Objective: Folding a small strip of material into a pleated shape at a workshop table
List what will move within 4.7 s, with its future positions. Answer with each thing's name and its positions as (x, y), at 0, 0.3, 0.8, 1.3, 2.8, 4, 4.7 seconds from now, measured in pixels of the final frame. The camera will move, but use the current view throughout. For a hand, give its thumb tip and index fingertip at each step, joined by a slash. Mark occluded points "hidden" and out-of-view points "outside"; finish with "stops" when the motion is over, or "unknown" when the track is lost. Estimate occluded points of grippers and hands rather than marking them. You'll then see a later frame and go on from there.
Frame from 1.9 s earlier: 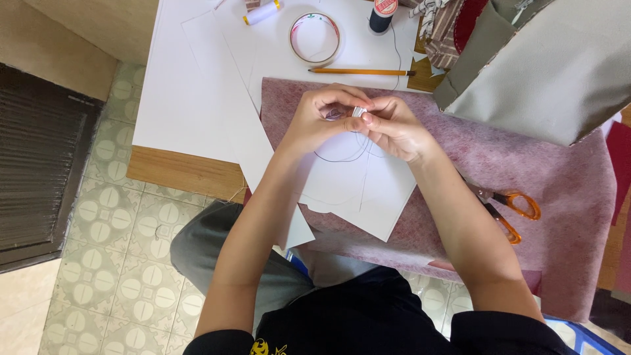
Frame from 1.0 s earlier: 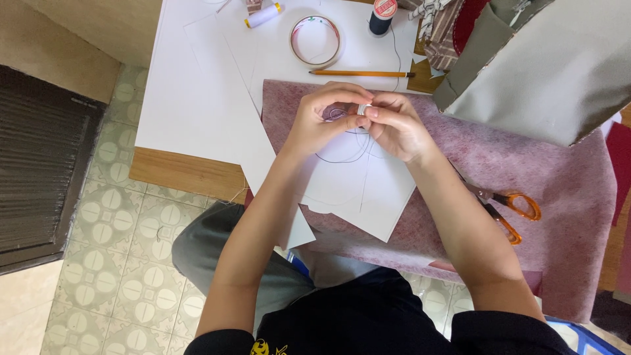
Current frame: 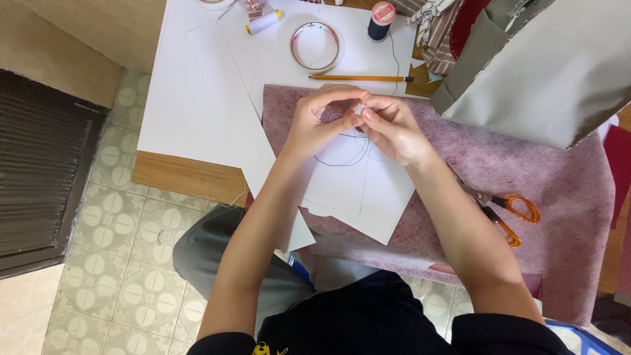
small white pleated paper strip: (360, 109) (370, 90) (361, 94) (353, 91) (361, 89) (364, 97) (353, 99)
left hand: (366, 121)/(365, 94) (361, 104)/(358, 76) (359, 103)/(355, 81) (344, 88)/(351, 74) (350, 92)/(353, 71) (364, 108)/(361, 94) (356, 107)/(348, 109)
right hand: (361, 111)/(351, 108) (369, 92)/(366, 79) (355, 103)/(362, 82) (360, 100)/(360, 81) (361, 102)/(375, 65) (363, 103)/(372, 90) (360, 108)/(352, 88)

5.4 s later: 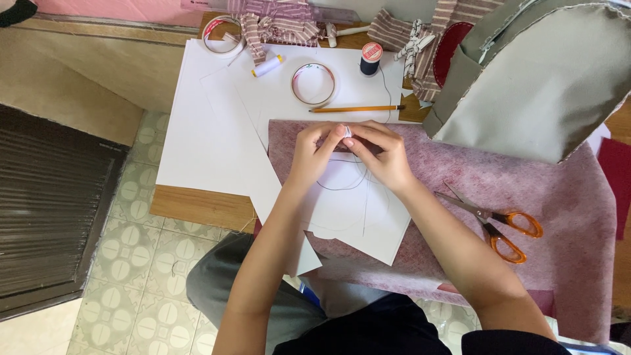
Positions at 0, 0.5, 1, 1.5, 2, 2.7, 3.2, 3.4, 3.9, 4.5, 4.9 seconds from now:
small white pleated paper strip: (346, 132) (354, 122) (354, 112) (345, 119) (346, 121) (355, 119) (360, 114) (358, 118) (352, 119) (347, 121) (345, 121)
left hand: (344, 126)/(344, 145) (345, 125)/(346, 117) (337, 120)/(332, 107) (339, 122)/(335, 108) (330, 114)/(335, 110) (336, 117)/(337, 112) (349, 128)/(346, 118) (349, 126)/(347, 116) (343, 123)/(343, 113) (335, 121)/(339, 109) (337, 119)/(347, 105)
right hand: (344, 139)/(342, 129) (353, 129)/(355, 116) (370, 118)/(372, 107) (352, 129)/(355, 120) (356, 128)/(353, 119) (361, 122)/(365, 106) (364, 119)/(371, 106) (357, 126)/(363, 111) (361, 124)/(354, 116) (357, 129)/(356, 119) (355, 130)/(356, 123)

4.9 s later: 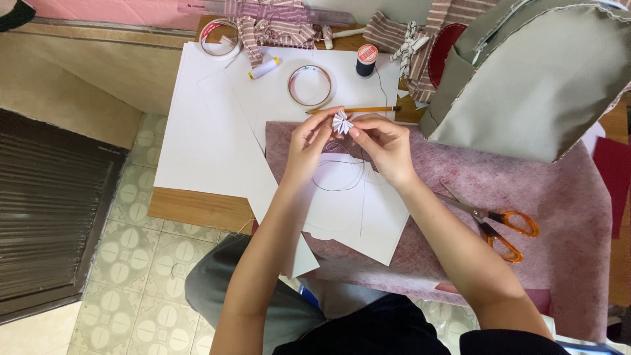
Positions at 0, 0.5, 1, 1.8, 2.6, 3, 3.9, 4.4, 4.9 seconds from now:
left hand: (333, 120)/(342, 106) (335, 124)/(345, 109) (348, 133)/(348, 108) (345, 131)/(337, 101) (344, 128)/(346, 107) (343, 127)/(344, 105) (338, 123)/(337, 104) (341, 125)/(349, 115) (336, 127)/(324, 104)

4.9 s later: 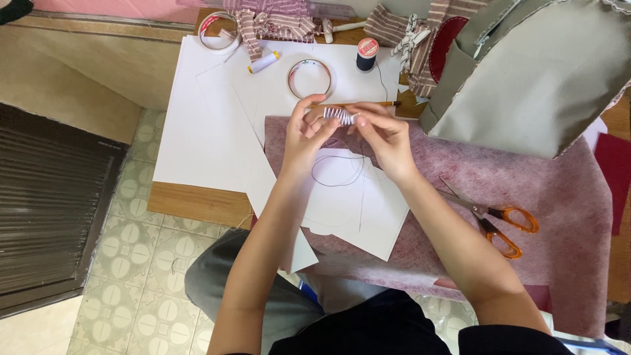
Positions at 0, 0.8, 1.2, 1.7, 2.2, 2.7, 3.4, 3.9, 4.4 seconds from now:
small white pleated paper strip: (339, 115) (350, 118) (347, 119) (350, 125) (355, 126) (352, 131) (352, 133) (352, 132) (354, 127)
left hand: (336, 122)/(324, 98) (351, 128)/(351, 112) (340, 121)/(346, 107) (345, 128)/(344, 97) (350, 129)/(351, 106) (345, 132)/(349, 107) (348, 141)/(348, 107) (347, 135)/(349, 107) (341, 126)/(347, 108)
right hand: (357, 119)/(349, 109) (346, 126)/(350, 107) (345, 127)/(350, 107) (340, 135)/(342, 115) (345, 132)/(349, 120) (341, 139)/(345, 122) (338, 143)/(339, 125) (339, 141)/(340, 124) (344, 135)/(347, 119)

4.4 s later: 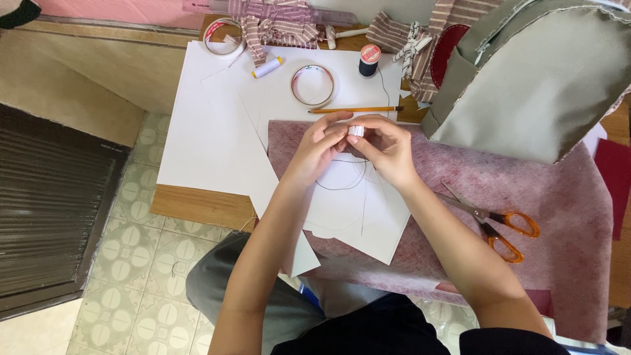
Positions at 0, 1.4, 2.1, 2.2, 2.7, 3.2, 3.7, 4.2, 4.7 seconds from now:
small white pleated paper strip: (356, 131) (350, 123) (348, 120) (347, 121) (343, 118) (347, 120) (345, 122) (343, 121) (350, 120)
left hand: (344, 131)/(349, 113) (342, 125)/(343, 114) (343, 125)/(344, 112) (349, 130)/(346, 110) (340, 122)/(334, 110) (345, 125)/(340, 110) (341, 121)/(334, 105) (330, 116)/(326, 105) (345, 124)/(339, 110)
right hand: (347, 139)/(349, 124) (350, 131)/(351, 116) (350, 130)/(355, 116) (349, 131)/(352, 117) (351, 129)/(355, 113) (359, 122)/(358, 111) (345, 141)/(352, 120) (347, 136)/(349, 121) (353, 130)/(354, 114)

